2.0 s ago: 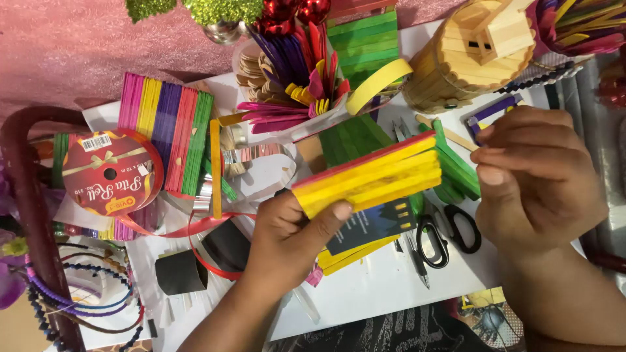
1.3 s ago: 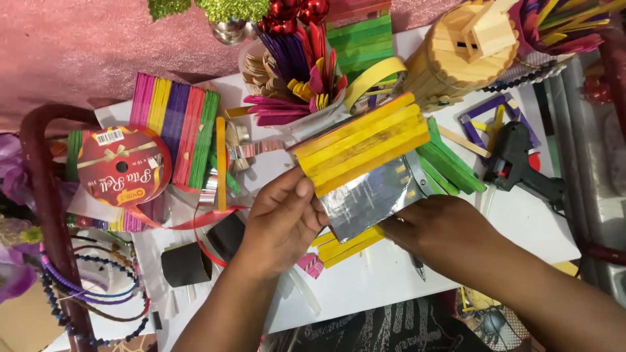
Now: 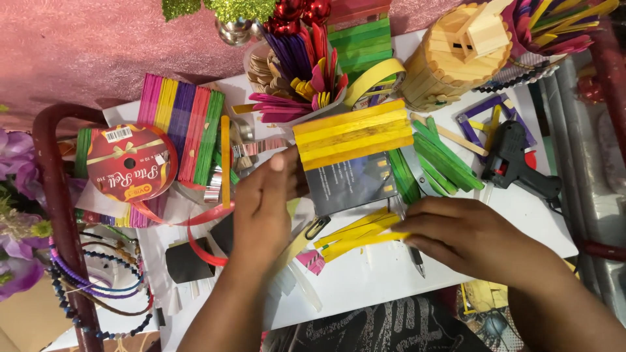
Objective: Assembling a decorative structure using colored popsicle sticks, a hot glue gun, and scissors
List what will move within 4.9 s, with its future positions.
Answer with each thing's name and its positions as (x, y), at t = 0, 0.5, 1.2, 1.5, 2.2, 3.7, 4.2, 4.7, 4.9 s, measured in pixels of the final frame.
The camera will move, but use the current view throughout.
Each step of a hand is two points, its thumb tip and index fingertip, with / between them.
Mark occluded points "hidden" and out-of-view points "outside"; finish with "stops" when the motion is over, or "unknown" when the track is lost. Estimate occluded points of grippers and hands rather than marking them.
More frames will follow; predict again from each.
yellow popsicle stick: (367, 241) (396, 214) (458, 273) (471, 216) (460, 163) (454, 146) stops
black hot glue gun: (515, 164) (515, 164) (515, 164) (515, 164) (510, 157) (537, 149) (538, 149) (532, 151) (529, 154)
left hand: (280, 160)/(303, 145) (351, 248)/(336, 214) (458, 282)/(462, 273) (512, 246)/(519, 233) (462, 206)/(468, 192) (446, 189)/(454, 174) stops
right hand: (409, 244)/(397, 228) (444, 242)/(433, 225) (483, 286)/(477, 273) (507, 249)/(506, 236) (518, 193)/(533, 148) (512, 155)/(510, 155) (516, 157)/(509, 156) (511, 158)/(511, 156) (510, 158)/(509, 156)

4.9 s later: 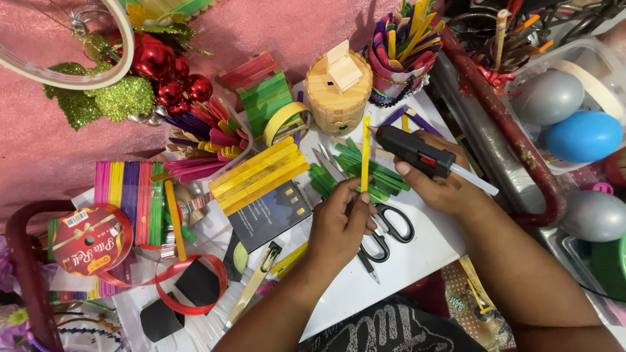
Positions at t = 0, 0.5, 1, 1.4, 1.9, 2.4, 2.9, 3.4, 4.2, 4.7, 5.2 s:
yellow popsicle stick: (366, 156) (364, 155) (360, 152) (358, 151) (355, 150) (354, 149) (355, 149) (354, 149) (348, 148) stops
black hot glue gun: (416, 152) (413, 153) (408, 157) (405, 160) (402, 162) (401, 165) (403, 168) (403, 174) stops
left hand: (362, 198)/(369, 182) (361, 196)/(368, 180) (358, 193)/(366, 175) (358, 192)/(364, 175) (356, 190)/(363, 174) stops
right hand: (401, 159)/(403, 157) (399, 159)/(404, 162) (396, 164)/(401, 165) (392, 167)/(400, 169) (392, 170)/(398, 172) (391, 175)/(400, 176) (393, 177)/(405, 179) (394, 179)/(405, 186) (391, 185)/(405, 191) stops

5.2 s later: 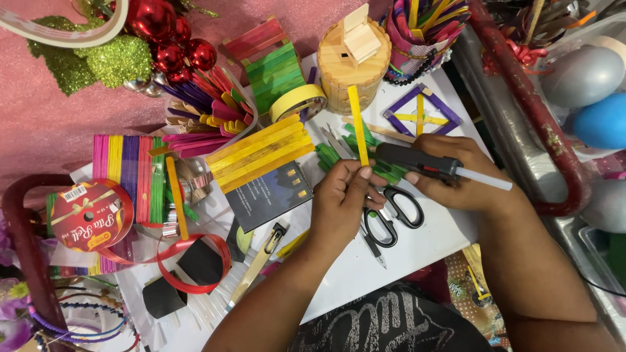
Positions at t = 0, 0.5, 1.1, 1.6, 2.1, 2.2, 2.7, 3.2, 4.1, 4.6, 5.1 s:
yellow popsicle stick: (358, 128) (364, 128) (377, 131) (376, 127) (286, 115) (251, 150) (263, 180) stops
black hot glue gun: (419, 161) (439, 138) (406, 134) stops
left hand: (366, 169)/(374, 168) (370, 172)/(377, 179) (381, 180)/(385, 186) (381, 198)/(395, 192) (183, 218)/(190, 227) (131, 204)/(146, 210) (202, 190)/(205, 184) (213, 190)/(215, 184) (222, 193)/(221, 184) stops
right hand: (408, 171)/(419, 172) (451, 167)/(448, 121) (427, 168)/(421, 148) (391, 191)/(389, 176) (305, 130)/(305, 122) (298, 149)/(300, 150) (308, 172)/(298, 166) stops

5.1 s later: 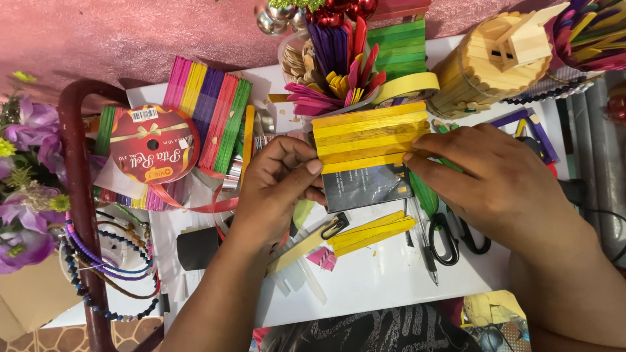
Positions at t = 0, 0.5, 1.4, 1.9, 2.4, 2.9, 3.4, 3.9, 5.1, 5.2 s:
left hand: (317, 165)/(313, 158) (320, 163)/(314, 148) (309, 156)/(313, 161) (315, 168)/(321, 156) (325, 168)/(329, 156) (334, 166)/(342, 150) (349, 168)/(352, 152) (351, 169)/(354, 157) (330, 158)/(341, 156) (335, 163)/(341, 159)
right hand: (426, 167)/(414, 160) (423, 167)/(413, 159) (411, 160)/(413, 159) (413, 161)/(412, 157) (414, 166)/(406, 154) (414, 164)/(411, 152) (411, 169)/(409, 151) (411, 168)/(398, 159) (390, 177)/(382, 166) (394, 179)/(382, 166)

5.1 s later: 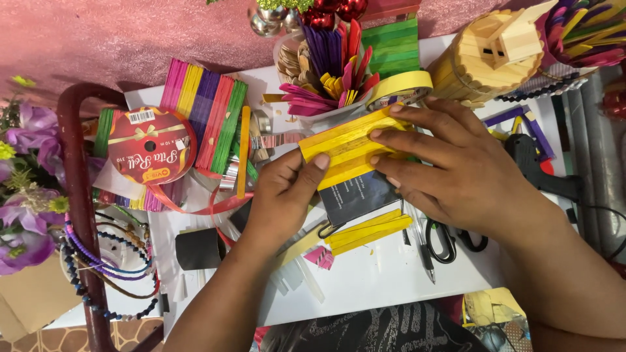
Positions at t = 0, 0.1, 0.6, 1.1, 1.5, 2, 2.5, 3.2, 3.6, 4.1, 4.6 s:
dark box covered with yellow popsicle sticks: (358, 162) (357, 161) (359, 163) (359, 161) (364, 166) (371, 167) (373, 177) (356, 159) stops
yellow popsicle stick: (358, 170) (358, 169) (363, 168) (363, 166) (365, 172) (371, 173) (374, 181) (364, 162) stops
left hand: (325, 158)/(337, 156) (329, 162)/(336, 158) (340, 169)/(344, 157) (341, 168)/(344, 154) (315, 182)/(330, 156) (312, 162)/(334, 165) (326, 171)/(350, 167) (333, 165)/(337, 151) (299, 189)/(286, 217) (352, 283)/(334, 261) (375, 280)/(355, 255)
right hand: (384, 175)/(376, 164) (388, 177)/(376, 164) (406, 166)/(392, 145) (404, 161)/(393, 147) (404, 171)/(399, 148) (403, 171)/(408, 154) (394, 186)/(401, 158) (452, 210)/(455, 229) (400, 222)/(411, 226) (403, 230)/(408, 229) (413, 229)/(411, 224)

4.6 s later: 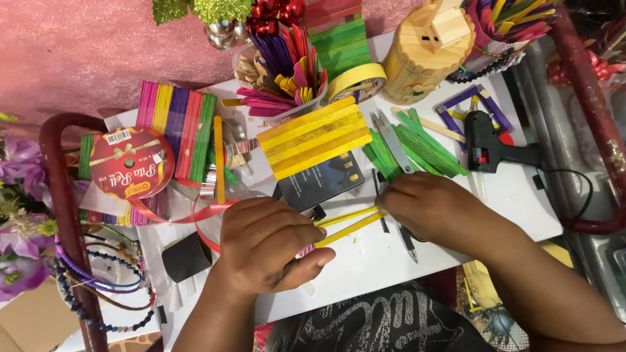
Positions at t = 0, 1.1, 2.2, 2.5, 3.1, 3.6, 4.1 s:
yellow popsicle stick: (346, 216) (388, 192) (388, 206) (379, 198) (434, 160) (448, 149) (390, 209)
yellow popsicle stick: (346, 218) (386, 189) (390, 205) (387, 196) (384, 205) (390, 201) (391, 203)
left hand: (332, 252)/(318, 235) (355, 221)/(356, 206) (389, 206)/(386, 202) (382, 198)/(374, 197) (383, 205)/(386, 195) (388, 211)/(391, 189) (428, 235)/(424, 226)
right hand: (384, 212)/(383, 207) (426, 207)/(419, 199) (405, 221)/(401, 223) (393, 214)/(386, 214) (424, 194)/(424, 189) (435, 185)/(436, 182) (429, 236)/(431, 237)

